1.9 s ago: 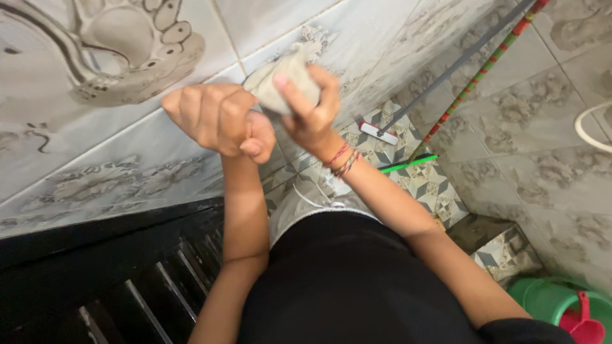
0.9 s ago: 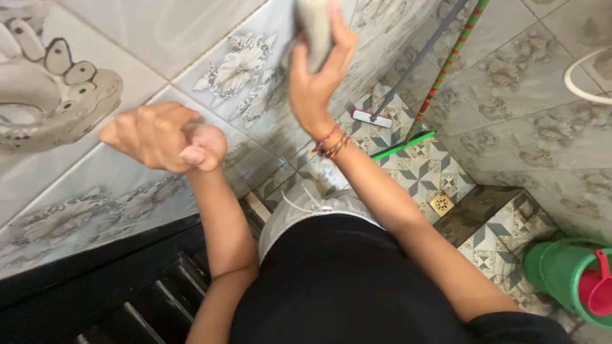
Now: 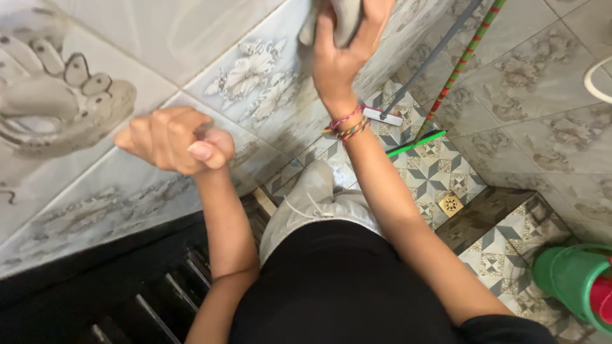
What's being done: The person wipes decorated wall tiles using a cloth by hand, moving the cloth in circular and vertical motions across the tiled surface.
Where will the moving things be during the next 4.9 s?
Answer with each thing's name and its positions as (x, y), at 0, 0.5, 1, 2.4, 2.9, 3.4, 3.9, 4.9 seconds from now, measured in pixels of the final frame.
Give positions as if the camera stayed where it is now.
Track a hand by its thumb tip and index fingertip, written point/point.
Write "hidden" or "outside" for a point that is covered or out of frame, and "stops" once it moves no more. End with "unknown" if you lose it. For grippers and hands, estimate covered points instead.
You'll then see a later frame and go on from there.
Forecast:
beige cloth: (342, 17) outside (354, 19) (308, 49) (241, 122) (323, 40) (307, 35) (355, 16)
left hand: (192, 139)/(204, 120) (196, 132)/(205, 109) (196, 126)/(205, 105) (182, 132)/(195, 109) (189, 141)/(197, 116) (192, 137)/(196, 110) (192, 139)/(194, 110) (183, 119)/(188, 104)
right hand: (322, 16)/outside outside (341, 17)/outside (302, 64)/(323, 38) (241, 132)/(237, 118) (314, 46)/(346, 26) (305, 51)/(325, 25) (345, 15)/outside

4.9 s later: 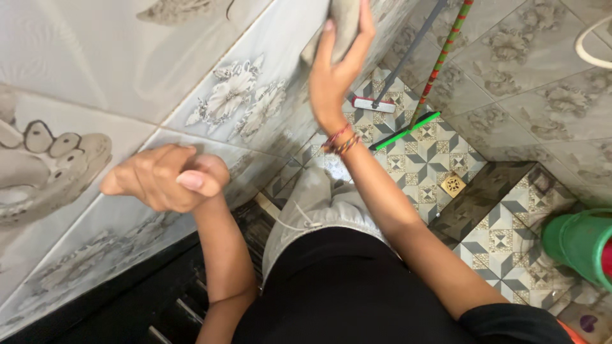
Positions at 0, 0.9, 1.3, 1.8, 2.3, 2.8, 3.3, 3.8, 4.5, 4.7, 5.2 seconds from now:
beige cloth: (342, 26) (331, 47) (337, 22) (315, 45) (289, 56) (245, 96) (323, 47) (243, 139) (302, 78) (257, 132) (276, 111)
left hand: (182, 168)/(185, 148) (187, 150)/(190, 144) (192, 152)/(193, 144) (189, 152)/(192, 143) (190, 152)/(191, 141) (190, 145)/(194, 137) (191, 144)/(196, 142) (187, 144)/(190, 144) (215, 147)/(216, 152) (223, 142)/(218, 142) (210, 147)/(207, 147)
right hand: (331, 25)/(362, 2) (324, 47)/(344, 35) (328, 15)/outside (302, 51)/(332, 33) (284, 69)/(305, 48) (240, 116)/(255, 93) (310, 61)/(333, 37) (244, 147)/(237, 144) (296, 91)/(317, 71) (256, 142)/(265, 131) (278, 119)/(280, 110)

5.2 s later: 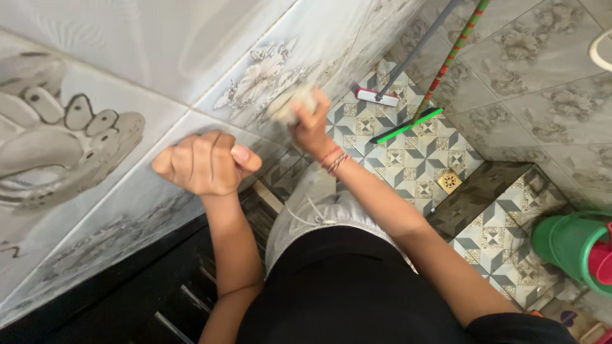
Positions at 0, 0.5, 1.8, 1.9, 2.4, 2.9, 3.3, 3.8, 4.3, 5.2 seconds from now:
beige cloth: (292, 105) (272, 117) (284, 117) (287, 115) (261, 121) (273, 125) (279, 126) (262, 119) (276, 127) (276, 140)
left hand: (233, 141)/(228, 140) (232, 134)/(227, 139) (213, 133)/(211, 139) (209, 139)/(208, 145) (210, 130)/(211, 137) (218, 133)/(218, 141) (223, 132)/(220, 142) (204, 132)/(206, 139) (212, 133)/(207, 144) (241, 148)/(222, 138)
right hand: (292, 114)/(296, 105) (273, 131)/(293, 108) (271, 120)/(297, 110) (276, 119)/(294, 113) (252, 128)/(278, 116) (262, 132)/(283, 119) (274, 128)/(287, 121) (252, 127)/(276, 111) (267, 132)/(282, 127) (265, 142)/(277, 144)

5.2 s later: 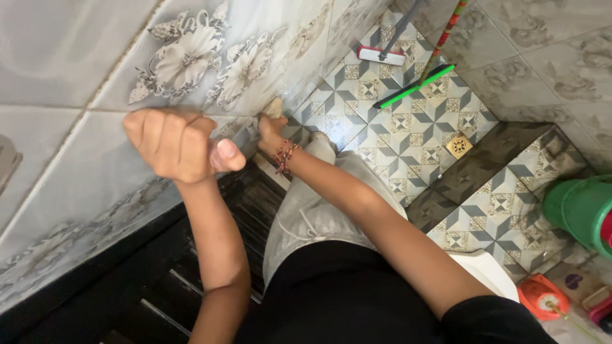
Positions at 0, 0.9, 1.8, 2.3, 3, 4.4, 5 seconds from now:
beige cloth: (274, 108) (300, 53) (282, 45) (308, 65) (307, 17) (307, 53) (304, 46)
left hand: (224, 135)/(204, 123) (217, 124)/(206, 123) (237, 114)/(227, 112) (232, 110)/(220, 118) (230, 105)/(220, 118) (200, 148)/(212, 134) (209, 141)/(213, 130)
right hand: (262, 111)/(275, 112) (289, 60)/(309, 50) (275, 55)/(301, 23) (300, 70)/(311, 67) (301, 34)/outside (297, 54)/(322, 39) (296, 53)/(321, 35)

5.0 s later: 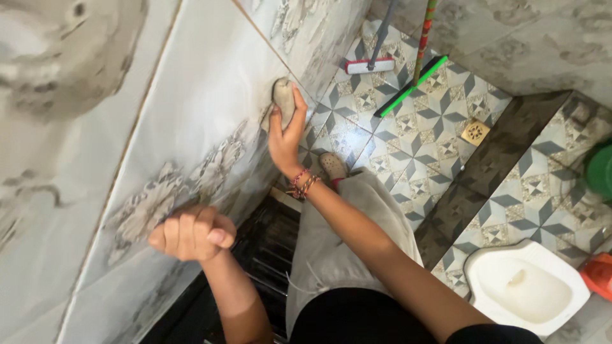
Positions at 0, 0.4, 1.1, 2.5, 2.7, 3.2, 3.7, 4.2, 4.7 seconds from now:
beige cloth: (282, 101) (308, 102) (268, 129) (278, 145) (278, 141) (270, 153) (286, 140) (282, 100) (294, 92)
left hand: (207, 226)/(213, 209) (216, 238)/(215, 218) (203, 233)/(211, 216) (210, 255)/(212, 232) (229, 220)/(228, 208) (230, 192)/(222, 186) (231, 207)/(223, 199) (228, 189)/(223, 185) (249, 184)/(246, 185)
right hand: (277, 109)/(294, 87) (301, 105)/(313, 96) (262, 140)/(277, 120) (272, 153)/(286, 138) (273, 144)/(287, 132) (264, 159)/(271, 152) (277, 137)/(272, 143) (278, 109)/(284, 108) (287, 97)/(299, 91)

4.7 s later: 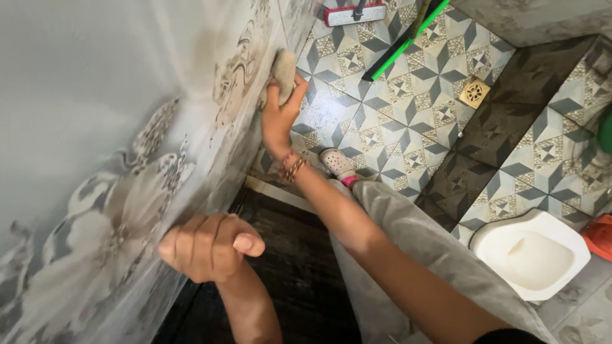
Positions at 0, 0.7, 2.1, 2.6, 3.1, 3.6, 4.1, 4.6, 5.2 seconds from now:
beige cloth: (282, 75) (271, 110) (268, 102) (154, 208) (272, 89) (108, 228) (257, 112) (202, 154) (145, 174)
left hand: (236, 235)/(232, 223) (232, 240)/(223, 223) (180, 334)/(184, 282) (121, 337)/(132, 294) (119, 314)/(129, 281) outside/(121, 313) outside outside outside
right hand: (273, 82)/(288, 72) (266, 127)/(276, 116) (262, 109)/(271, 92) (160, 231)/(168, 208) (263, 105)/(285, 71) (145, 239)/(113, 214) (249, 125)/(282, 81) (186, 166)/(213, 120) (143, 182)/(174, 129)

